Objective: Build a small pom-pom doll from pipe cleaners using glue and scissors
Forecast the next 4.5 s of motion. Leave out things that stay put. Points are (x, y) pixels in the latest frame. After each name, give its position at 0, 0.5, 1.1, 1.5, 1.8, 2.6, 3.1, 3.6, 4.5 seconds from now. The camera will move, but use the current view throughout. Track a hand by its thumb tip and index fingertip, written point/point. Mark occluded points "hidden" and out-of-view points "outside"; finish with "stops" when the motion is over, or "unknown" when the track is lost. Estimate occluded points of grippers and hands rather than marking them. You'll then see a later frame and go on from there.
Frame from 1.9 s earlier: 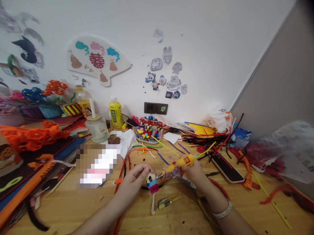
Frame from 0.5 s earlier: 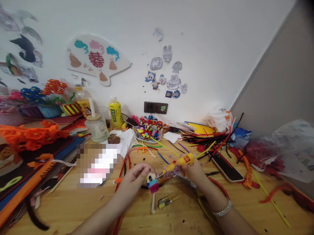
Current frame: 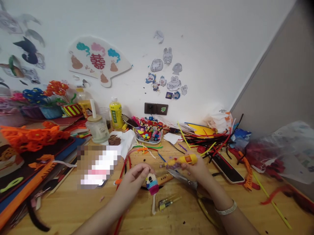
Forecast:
small pipe-cleaner doll: (152, 184) (157, 192) (160, 196) (161, 191) (161, 191) (160, 191) (160, 193) (156, 180) (161, 180)
yellow hot glue gun: (184, 161) (175, 158) (177, 160) stops
left hand: (151, 167)/(153, 175) (159, 173)/(158, 181) (162, 178)/(160, 189) (160, 177)/(161, 181) (158, 178)/(161, 180) (160, 176)/(162, 182) (161, 177)/(163, 183) (153, 170)/(155, 170) (160, 175)/(159, 179)
right hand: (179, 164)/(182, 161) (177, 161)/(175, 154) (158, 179)/(160, 183) (168, 172)/(168, 176) (166, 177)/(166, 182) (164, 180)/(164, 185) (162, 183)/(164, 185) (161, 182)/(160, 175) (163, 173)/(160, 177)

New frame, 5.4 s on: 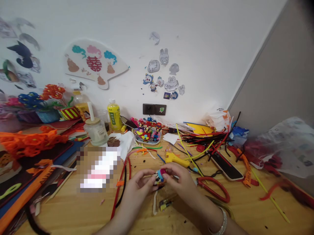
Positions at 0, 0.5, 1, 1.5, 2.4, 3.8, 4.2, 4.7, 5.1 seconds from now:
left hand: (159, 176)/(155, 174) (156, 177)/(157, 174) (155, 177)/(157, 178) (154, 178)/(156, 181) (155, 177)/(155, 179) (157, 177)/(155, 176) (155, 175)/(154, 176) (158, 176)/(156, 163) (158, 176)/(156, 164)
right hand: (163, 175)/(160, 172) (162, 177)/(160, 173) (162, 178)/(159, 174) (162, 179)/(158, 175) (162, 178)/(157, 174) (163, 183)/(158, 164) (162, 184)/(158, 164) (165, 179)/(161, 166) (166, 179)/(162, 177)

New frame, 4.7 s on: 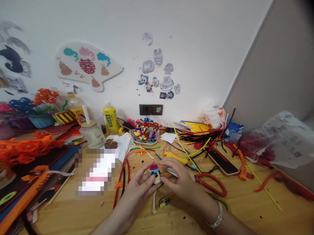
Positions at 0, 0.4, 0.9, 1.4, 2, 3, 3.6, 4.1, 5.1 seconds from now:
left hand: (156, 175)/(154, 163) (156, 176)/(154, 163) (156, 176)/(153, 164) (158, 177)/(153, 169) (157, 177)/(152, 169) (155, 172)/(152, 174) (157, 176)/(153, 166) (159, 179)/(155, 169) (153, 176)/(155, 171)
right hand: (163, 178)/(159, 165) (164, 178)/(160, 176) (165, 178)/(160, 177) (164, 178)/(160, 178) (165, 177)/(161, 177) (158, 181)/(156, 170) (159, 177)/(157, 168) (159, 178)/(156, 170) (161, 183)/(159, 173)

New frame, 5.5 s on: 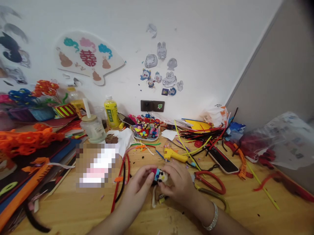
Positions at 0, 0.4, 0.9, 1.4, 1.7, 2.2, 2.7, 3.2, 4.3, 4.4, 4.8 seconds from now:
small pipe-cleaner doll: (159, 176) (158, 173) (157, 172) (155, 173) (155, 172) (155, 165) (153, 166) (151, 167) (148, 171) (149, 170) (146, 169)
left hand: (154, 174)/(157, 169) (153, 170)/(156, 167) (152, 170)/(155, 165) (151, 168)/(155, 164) (150, 167)/(154, 163) (154, 174)/(153, 158) (155, 173)/(153, 158) (157, 177)/(152, 160) (154, 174)/(151, 160) stops
right hand: (161, 180)/(160, 172) (161, 179)/(160, 170) (158, 177)/(160, 174) (160, 168)/(162, 175) (158, 169)/(159, 177) (155, 171)/(157, 179) (157, 168)/(157, 178) (158, 171)/(156, 179) (158, 173)/(157, 180) (159, 175)/(157, 181) (163, 168)/(160, 174)

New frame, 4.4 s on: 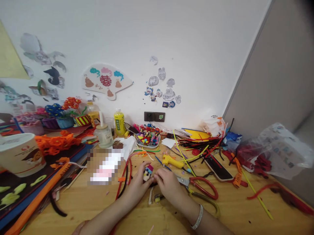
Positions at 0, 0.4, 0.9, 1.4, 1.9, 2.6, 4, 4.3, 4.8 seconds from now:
small pipe-cleaner doll: (148, 172) (146, 171) (146, 172) (149, 180) (149, 186) (145, 178) (148, 173) (149, 173) (147, 170)
left hand: (152, 176)/(151, 164) (150, 175)/(149, 163) (150, 175)/(150, 163) (150, 184)/(154, 175) (147, 189)/(150, 182) (153, 178)/(150, 170) (153, 176)/(150, 165) (154, 175)/(150, 165) (152, 173)/(148, 165)
right hand: (156, 176)/(154, 182) (160, 171)/(158, 176) (159, 174)/(157, 177) (153, 179)/(152, 174) (152, 187)/(153, 185) (161, 172)/(161, 175) (197, 156)/(196, 157) (195, 154)/(192, 152) (192, 158)/(191, 161)

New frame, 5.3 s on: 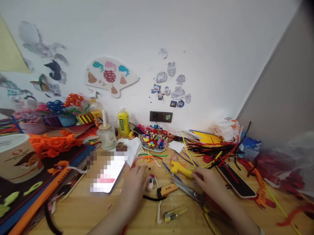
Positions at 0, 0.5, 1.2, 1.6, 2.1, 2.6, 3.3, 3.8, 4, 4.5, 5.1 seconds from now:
orange handheld tool with black tip: (167, 190) (167, 190) (167, 190) (167, 190) (163, 192) (178, 180) (184, 176) (180, 180) (177, 178) (176, 185) (181, 183)
long red pipe cleaner: hidden hidden hidden (133, 165) (132, 173) (130, 178) stops
left hand: (146, 177)/(148, 169) (134, 171)/(143, 155) (136, 171)/(138, 157) (150, 178)/(155, 167) (152, 179)/(154, 184) (157, 186)/(160, 187) (159, 191)/(162, 194) (159, 190)/(161, 193) (157, 187)/(159, 189) (158, 187)/(160, 189) (162, 191)/(163, 198)
right hand: (194, 174)/(193, 179) (190, 169)/(185, 167) (157, 154)/(158, 153) (161, 171)/(160, 174) (166, 191)/(164, 190) (171, 182)/(169, 175) (175, 175)/(173, 174) (171, 179)/(170, 180) (175, 178)/(172, 181) (175, 181)/(178, 195) (169, 181)/(171, 186)

